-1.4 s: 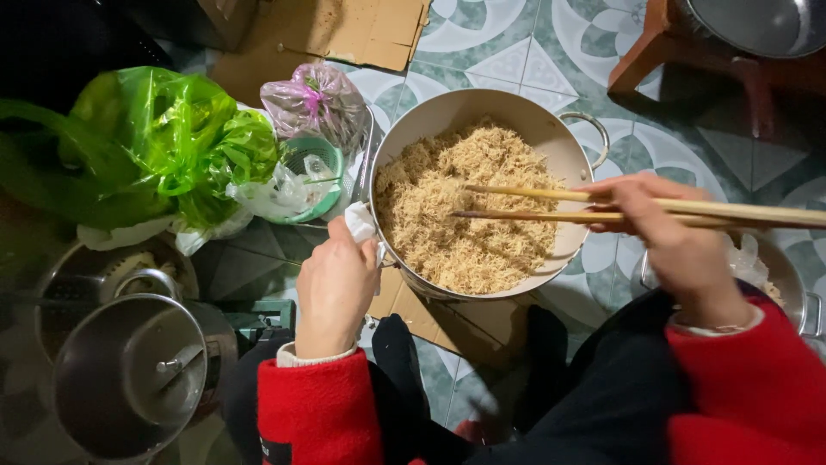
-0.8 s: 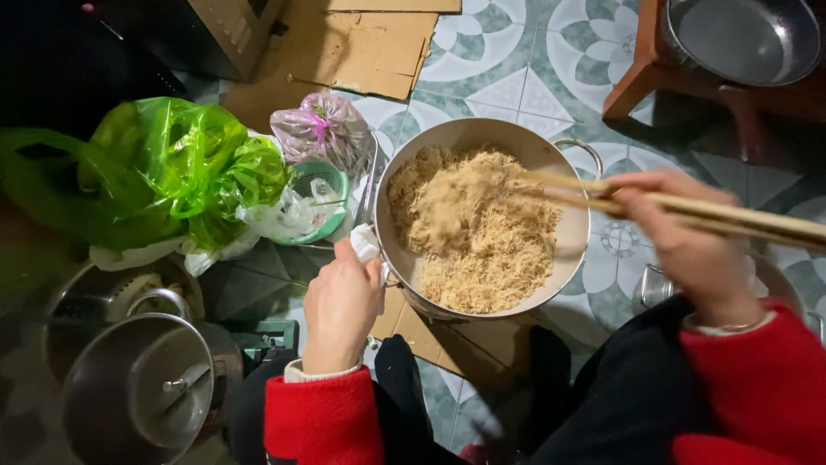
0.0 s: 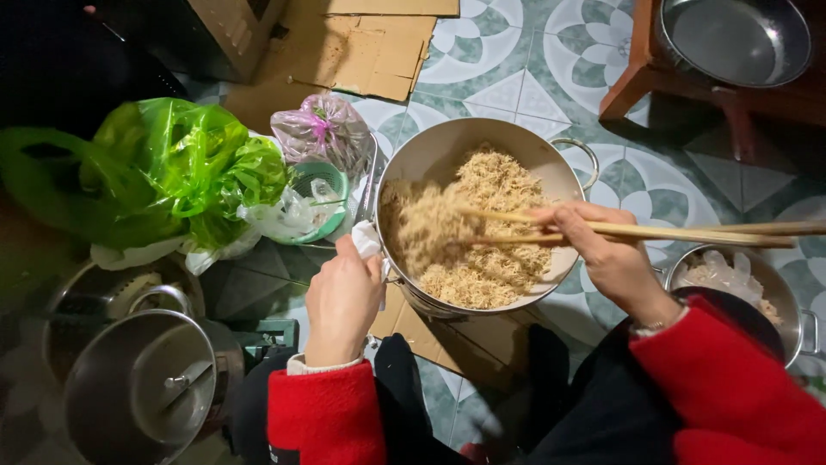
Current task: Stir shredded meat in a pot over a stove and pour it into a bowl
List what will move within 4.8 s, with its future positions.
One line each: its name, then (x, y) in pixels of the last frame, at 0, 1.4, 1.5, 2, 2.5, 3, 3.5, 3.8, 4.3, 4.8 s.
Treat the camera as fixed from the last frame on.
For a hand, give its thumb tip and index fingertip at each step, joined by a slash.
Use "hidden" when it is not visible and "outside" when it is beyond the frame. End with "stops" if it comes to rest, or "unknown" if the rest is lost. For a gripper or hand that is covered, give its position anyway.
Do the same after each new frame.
long wooden chopsticks: (632, 232) (653, 274) (633, 277) (689, 219) (668, 264) (708, 217) (639, 268) (692, 203) (676, 206) (663, 212)
right hand: (548, 210)/(527, 219) (569, 241)/(548, 242) (542, 237)/(526, 238) (633, 205)/(618, 199) (626, 273)/(598, 267) (641, 206)/(622, 200) (567, 265)/(546, 261) (666, 188)/(646, 191) (628, 179)/(611, 191) (661, 190)/(637, 193)

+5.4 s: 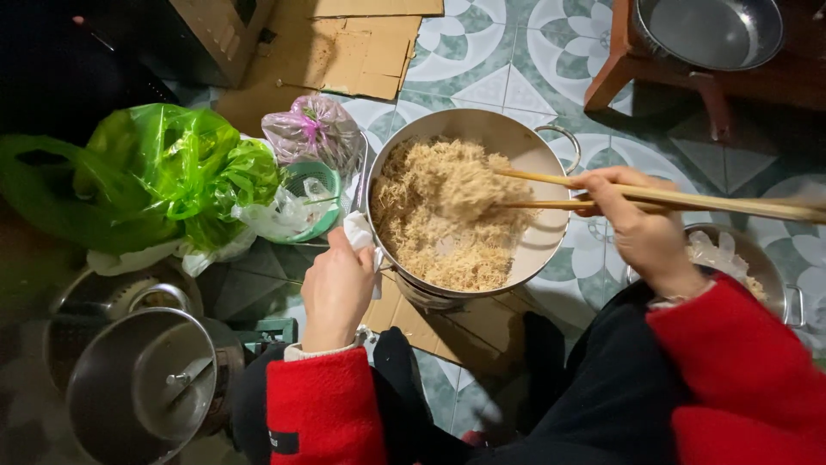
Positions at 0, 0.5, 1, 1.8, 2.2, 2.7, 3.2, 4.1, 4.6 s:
long wooden chopsticks: (658, 199) (646, 206) (593, 206) (660, 181) (648, 225) (624, 263) (644, 216) (642, 185) (693, 196)
right hand: (585, 176)/(567, 183) (590, 188)/(565, 188) (512, 191)/(497, 188) (618, 157)/(597, 161) (566, 211)/(546, 212) (542, 262)/(518, 256) (577, 195)/(560, 192) (653, 164)/(628, 173) (679, 177)/(657, 181)

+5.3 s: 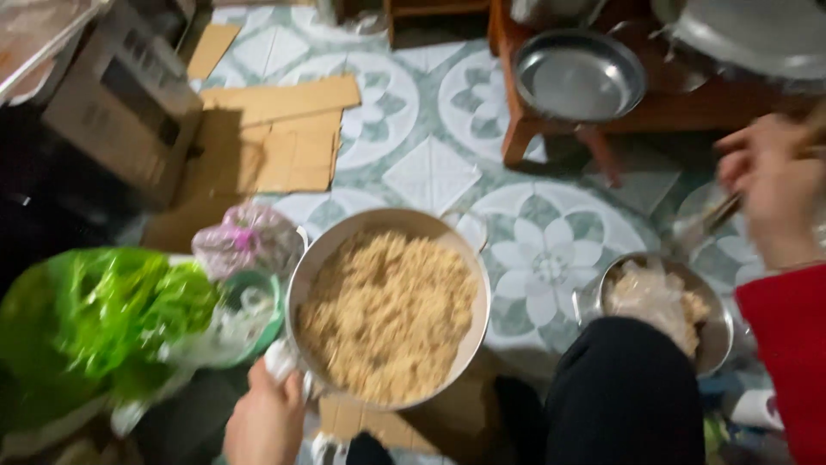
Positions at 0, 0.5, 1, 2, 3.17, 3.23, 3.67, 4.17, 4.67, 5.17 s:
cream two-handled pot: (388, 307) (382, 324) (378, 332) (391, 293) (391, 293) (391, 292) (391, 284) (390, 294) stops
long wooden chopsticks: (749, 187) (606, 134) (614, 140) (527, 285) (502, 242) (502, 237) (488, 227) (491, 232) (496, 241) (530, 294)
white paper tissue: (281, 360) (272, 378) (266, 390) (291, 375) (294, 371) (293, 370) stops
dark frying pan with brown handle: (578, 76) (578, 76) (585, 94) (512, 238) (506, 266) stops
left hand: (292, 375)/(268, 371) (306, 320)/(293, 315) (282, 389)/(276, 387) (269, 357)/(273, 353) (264, 367)/(275, 363) (266, 368)/(277, 364) (275, 359)/(290, 369) (273, 365)/(287, 377) (281, 365)/(279, 359) (278, 365)/(278, 356)
right hand: (759, 119)/(721, 150) (590, 161)/(611, 170) (608, 184)/(618, 179) (538, 328)/(542, 298) (522, 261)/(509, 245) (518, 257)/(509, 235) (510, 250)/(503, 234) unknown

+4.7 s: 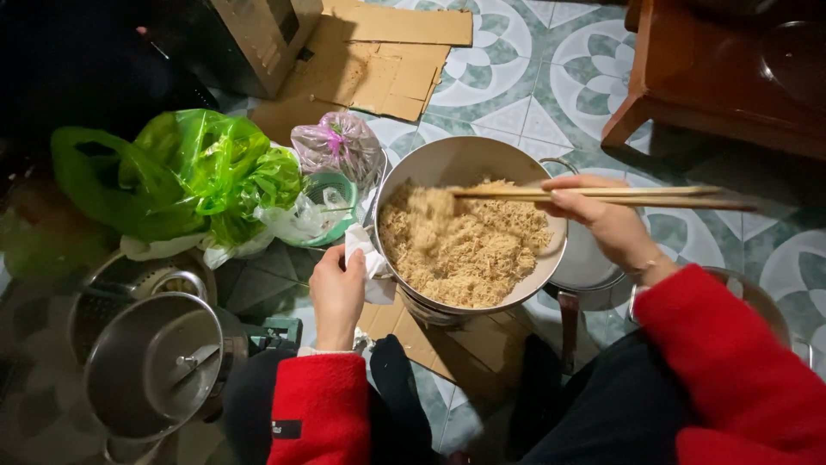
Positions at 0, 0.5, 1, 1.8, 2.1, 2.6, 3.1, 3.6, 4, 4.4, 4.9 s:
long wooden chopsticks: (600, 196) (624, 251) (642, 194) (618, 210) (638, 183) (619, 257) (648, 242) (634, 221) (597, 261) (570, 231) (635, 239)
shredded meat: (465, 243) (464, 242) (463, 234) (465, 239) (462, 240) (454, 239) (456, 235) stops
right hand: (556, 197)/(545, 186) (624, 252)/(596, 251) (633, 191)/(603, 178) (621, 197)/(606, 203) (662, 172)/(640, 178) (588, 249)/(571, 241) (668, 235)/(644, 229) (637, 212)/(622, 206) (586, 256)/(563, 248) (513, 219)/(501, 234) (673, 215)/(649, 229)

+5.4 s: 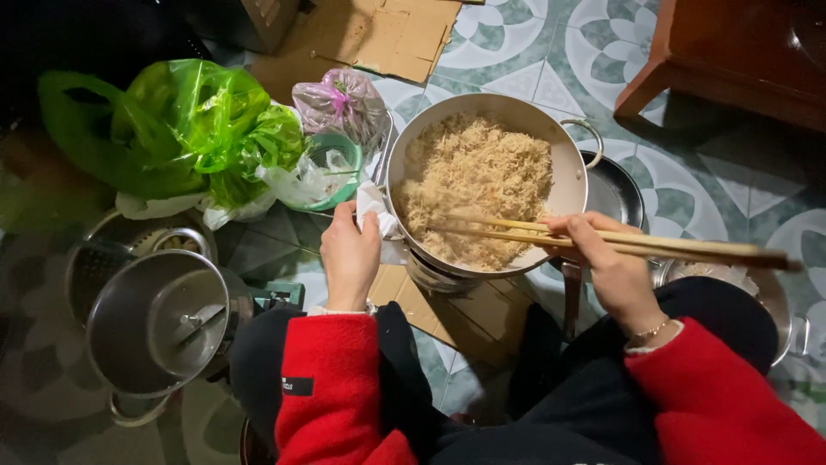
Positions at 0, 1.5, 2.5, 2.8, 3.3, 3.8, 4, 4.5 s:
cream two-handled pot: (487, 185) (487, 186) (487, 185) (486, 187) (488, 189) (487, 191) (526, 179) (715, 220)
long wooden chopsticks: (613, 242) (693, 208) (715, 209) (801, 133) (675, 212) (594, 146) (646, 120) outside
white paper tissue: (376, 212) (378, 211) (379, 212) (378, 214) (382, 221) (385, 230) (407, 225) (579, 277)
shredded meat: (475, 192) (477, 194) (479, 194) (483, 197) (483, 197) (484, 198) (522, 188) (715, 230)
left hand: (368, 215)/(358, 208) (368, 215)/(358, 207) (369, 218)/(360, 209) (369, 217)/(360, 209) (374, 216)/(368, 218) (375, 217)/(369, 232) (401, 217)/(401, 235) (565, 261)/(561, 278)
right hand: (572, 217)/(553, 231) (651, 197)/(627, 196) (726, 191)/(706, 192) outside (650, 193)/(635, 184) (610, 158)/(604, 147) (668, 148)/(659, 128) outside

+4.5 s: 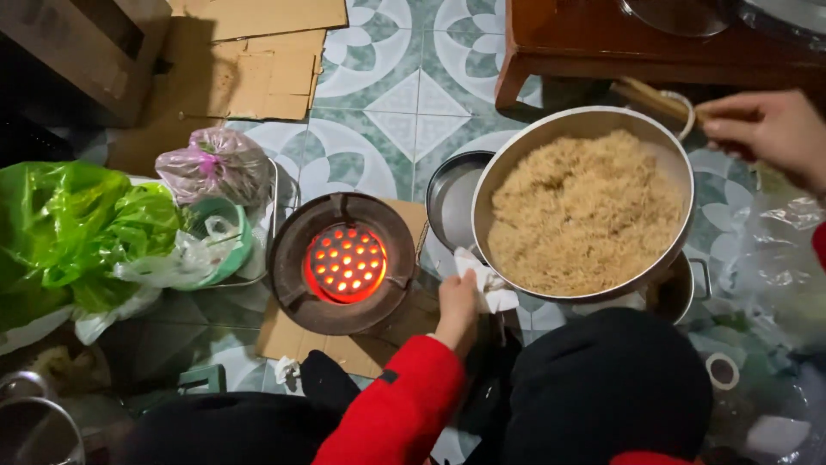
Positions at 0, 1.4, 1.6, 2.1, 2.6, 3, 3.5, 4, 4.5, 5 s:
cream two-handled pot: (582, 203) (534, 215) (540, 220) (543, 222) (551, 228) (557, 222) (565, 228) (570, 232) (585, 220) (588, 211)
long wooden chopsticks: (671, 110) (562, 128) (563, 133) (564, 132) (571, 133) (577, 124) (586, 132) (590, 126) (633, 107) (654, 109)
shredded meat: (583, 213) (516, 219) (512, 224) (503, 223) (493, 219) (490, 212) (488, 210) (480, 201) stops
left hand: (470, 271)/(471, 289) (465, 280)/(469, 287) (472, 289)/(475, 295) (476, 294)/(479, 293) (475, 295)/(478, 300) (480, 297)/(474, 302) (503, 304)/(500, 304) (486, 292)/(484, 299) (484, 280)/(482, 292) (491, 271)/(497, 278)
right hand: (701, 127)/(694, 109) (585, 139)/(580, 132) (583, 146)/(579, 140) (586, 149)/(581, 142) (594, 151)/(590, 141) (604, 146)/(600, 136) (614, 154)/(612, 145) (620, 153)/(618, 142) (660, 145)/(653, 140) (683, 144)/(677, 143)

